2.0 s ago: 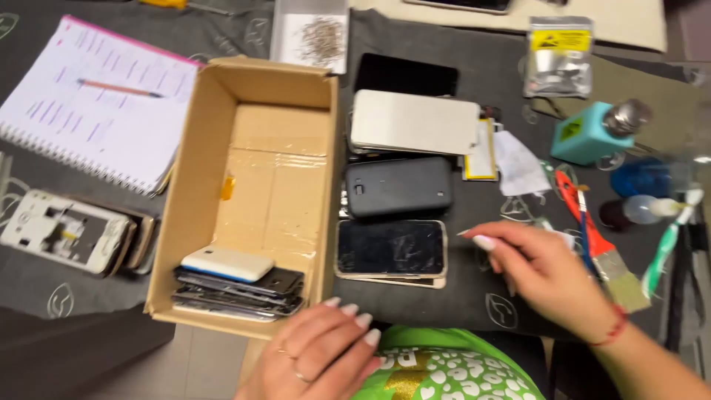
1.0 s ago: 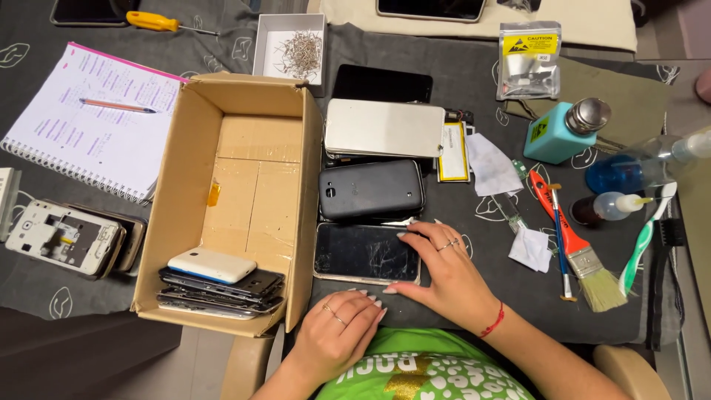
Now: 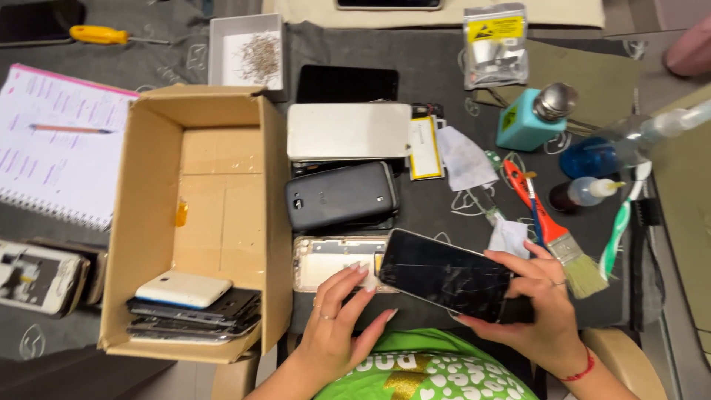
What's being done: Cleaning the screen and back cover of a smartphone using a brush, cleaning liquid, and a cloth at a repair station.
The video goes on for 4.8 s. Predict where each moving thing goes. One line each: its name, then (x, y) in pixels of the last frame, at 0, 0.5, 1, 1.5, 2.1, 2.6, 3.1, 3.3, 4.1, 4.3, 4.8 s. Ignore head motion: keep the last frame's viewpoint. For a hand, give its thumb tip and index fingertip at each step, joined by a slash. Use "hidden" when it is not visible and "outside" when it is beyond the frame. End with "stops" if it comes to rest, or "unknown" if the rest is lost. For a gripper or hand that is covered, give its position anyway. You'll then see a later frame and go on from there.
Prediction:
smartphone with cracked screen and teal back with red heart: (447, 274) (481, 287) (450, 267) (441, 252) (452, 256) stops
wide paintbrush with red handle: (552, 230) (552, 230) (552, 230) (552, 230) (550, 224) (575, 229) (527, 243) (518, 245) (497, 275) (506, 283) (520, 288)
left hand: (390, 313)/(372, 288) (443, 307)/(459, 240) (454, 304)/(423, 256) (469, 303)/(424, 250) (456, 315)/(444, 278) (436, 306)/(432, 289) (429, 309)/(428, 295) (431, 307)/(430, 293) stops
right hand: (461, 317)/(503, 294) (515, 330)/(567, 299) (495, 276)/(479, 239) (492, 230)/(455, 209) (552, 248)/(568, 216) (558, 273)/(580, 250) (483, 208)/(477, 217) (473, 212)/(461, 217) (464, 241)/(463, 250) (457, 256)/(453, 265) (473, 262)/(467, 268)

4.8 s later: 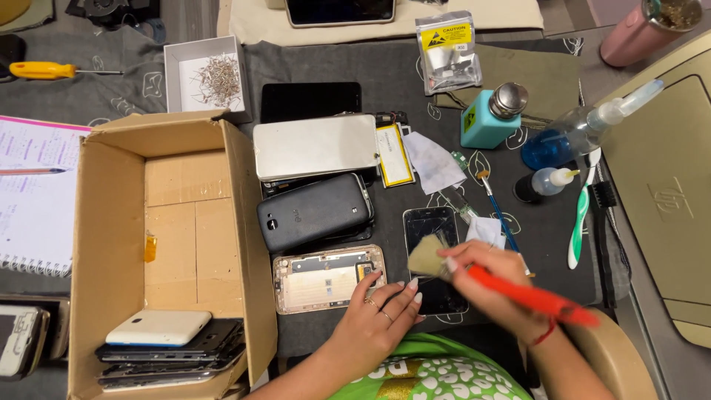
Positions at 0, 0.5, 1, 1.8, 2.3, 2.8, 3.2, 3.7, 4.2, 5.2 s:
smartphone with cracked screen and teal back with red heart: (435, 260) (435, 260) (435, 260) (433, 264) (417, 261) (419, 260) (422, 259) (424, 258) (425, 255) (420, 265)
wide paintbrush with red handle: (500, 286) (532, 339) outside (494, 312) (425, 287) (412, 297) (436, 313) (465, 361) (485, 355) (491, 297)
left hand: (422, 315)/(418, 301) (425, 318)/(418, 305) (424, 318)/(418, 306) (425, 320)/(416, 307) (424, 318)/(413, 305) (425, 317)/(411, 306) (423, 317)/(412, 304) (419, 319)/(423, 283) (431, 329)/(418, 282) (431, 324)/(406, 286)
right hand: (452, 266)/(447, 272) (472, 266)/(473, 286) (482, 313)/(497, 338) (448, 233)/(457, 237) (413, 234)/(426, 238) (399, 256)/(398, 253) (412, 271)/(411, 274) (426, 318)/(432, 324) (449, 329)/(458, 338) (443, 251)/(433, 241)

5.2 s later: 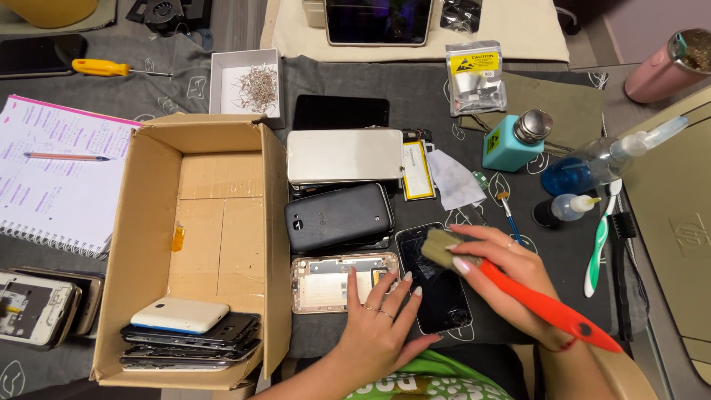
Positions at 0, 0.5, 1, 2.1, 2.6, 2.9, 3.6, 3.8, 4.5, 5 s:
wide paintbrush with red handle: (519, 291) (485, 265) (505, 271) (492, 278) (443, 293) (484, 283) (484, 298) (470, 301) (508, 290) (454, 325)
left hand: (441, 337)/(419, 296) (436, 335)/(429, 293) (439, 335)/(425, 292) (441, 334)/(420, 288) (437, 332)/(418, 291) (439, 333)/(414, 302) (437, 328)/(418, 295) (436, 327)/(418, 294) (438, 329)/(418, 295) (435, 326)/(409, 312)
right hand: (459, 264)/(450, 253) (433, 238)/(426, 241) (465, 236)/(463, 252) (452, 240)/(456, 240) (404, 264)/(413, 262) (437, 257)/(429, 262) (463, 252)/(459, 256) (441, 260)/(436, 261) (477, 254)/(471, 262) (427, 287)/(428, 295)

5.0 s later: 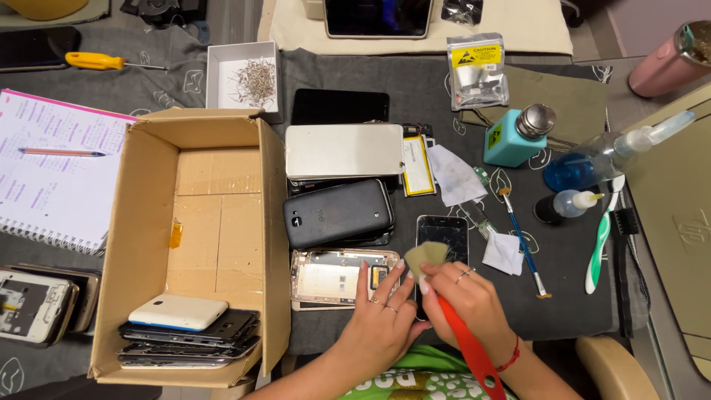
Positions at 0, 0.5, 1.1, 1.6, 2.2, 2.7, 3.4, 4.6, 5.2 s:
wide paintbrush with red handle: (454, 321) (507, 321) (505, 335) (465, 354) (517, 354) (579, 330) (499, 265) (514, 327) (528, 267)
left hand: (434, 322)/(409, 308) (435, 320)/(405, 317) (436, 319)/(406, 316) (427, 320)/(413, 287) (444, 336)/(420, 289) (436, 321)/(420, 291) (432, 323)/(417, 292) (437, 322)/(420, 286) (438, 321)/(420, 288)
right hand: (427, 283)/(428, 292) (475, 276)/(470, 281) (460, 299)/(458, 306) (429, 320)/(434, 326) (463, 329)/(465, 340) (507, 302)/(494, 314) (450, 248)/(441, 243) (461, 320)/(447, 321) (490, 237)/(483, 236)

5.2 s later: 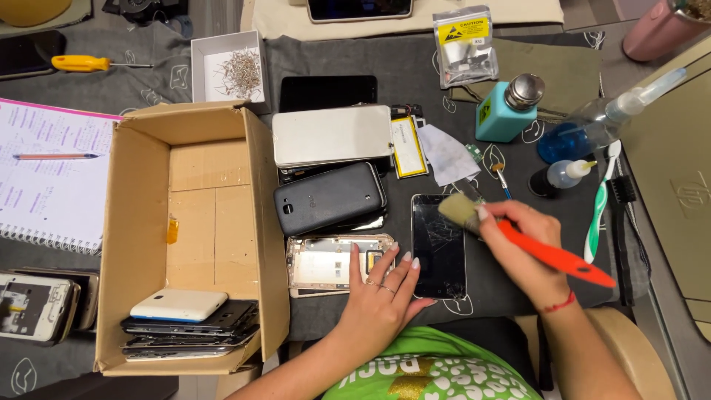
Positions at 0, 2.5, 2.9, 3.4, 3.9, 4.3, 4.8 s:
smartphone with cracked screen and teal back with red heart: (439, 247) (436, 258) (442, 264) (445, 268) (442, 262) stops
wide paintbrush with red handle: (524, 242) (653, 330) (573, 275) (539, 289) (543, 280) (564, 284) (531, 310)
left hand: (437, 301)/(417, 269) (418, 248)/(453, 233) (411, 251)/(472, 254) (416, 248)/(470, 269) (420, 247)/(462, 257) (416, 251)/(461, 254) (405, 244)/(466, 247)
right hand: (485, 215)/(478, 214) (624, 281)/(601, 270) (547, 271)/(509, 222) (488, 248)/(480, 243) (486, 250)/(469, 250) (514, 241)/(500, 246) (494, 277)/(493, 285)

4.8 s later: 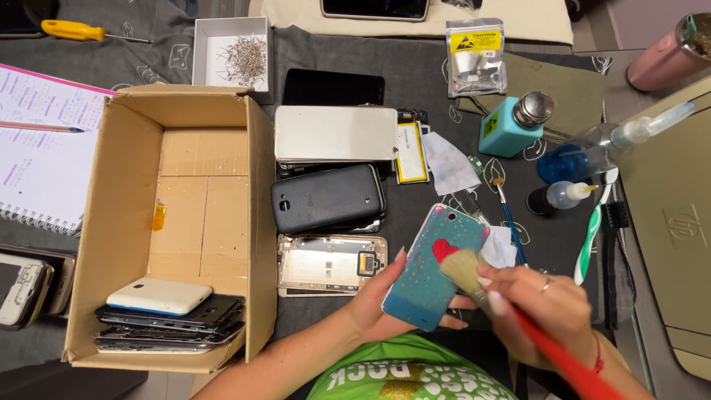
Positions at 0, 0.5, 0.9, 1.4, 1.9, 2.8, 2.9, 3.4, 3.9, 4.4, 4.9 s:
smartphone with cracked screen and teal back with red heart: (435, 268) (436, 265) (437, 270) (443, 268) (441, 270) (438, 263) (435, 263) (434, 266) (442, 273) (445, 293) (441, 284)
wide paintbrush with red handle: (530, 329) (479, 387) (561, 317) (500, 366) (481, 335) (457, 368) (459, 371) (520, 366) (586, 299) (455, 236) (437, 244)
left hand: (404, 251)/(465, 258) (400, 245)/(461, 248) (408, 248)/(465, 259) (412, 254)/(456, 274) (415, 256)/(455, 262) (408, 247)/(462, 257) (405, 246)/(458, 253) (404, 243)/(459, 250) (413, 250)/(468, 261) (414, 274)/(480, 294) (418, 268)/(477, 278)
right hand: (495, 292)/(492, 300) (448, 377)/(446, 362) (511, 274)/(508, 286) (442, 332)/(429, 330) (452, 298)/(447, 300) (418, 345)/(424, 340) (419, 353)/(427, 350) (471, 338)/(466, 329) (523, 246)/(529, 248) (476, 270)/(467, 255) (502, 262)/(491, 231)

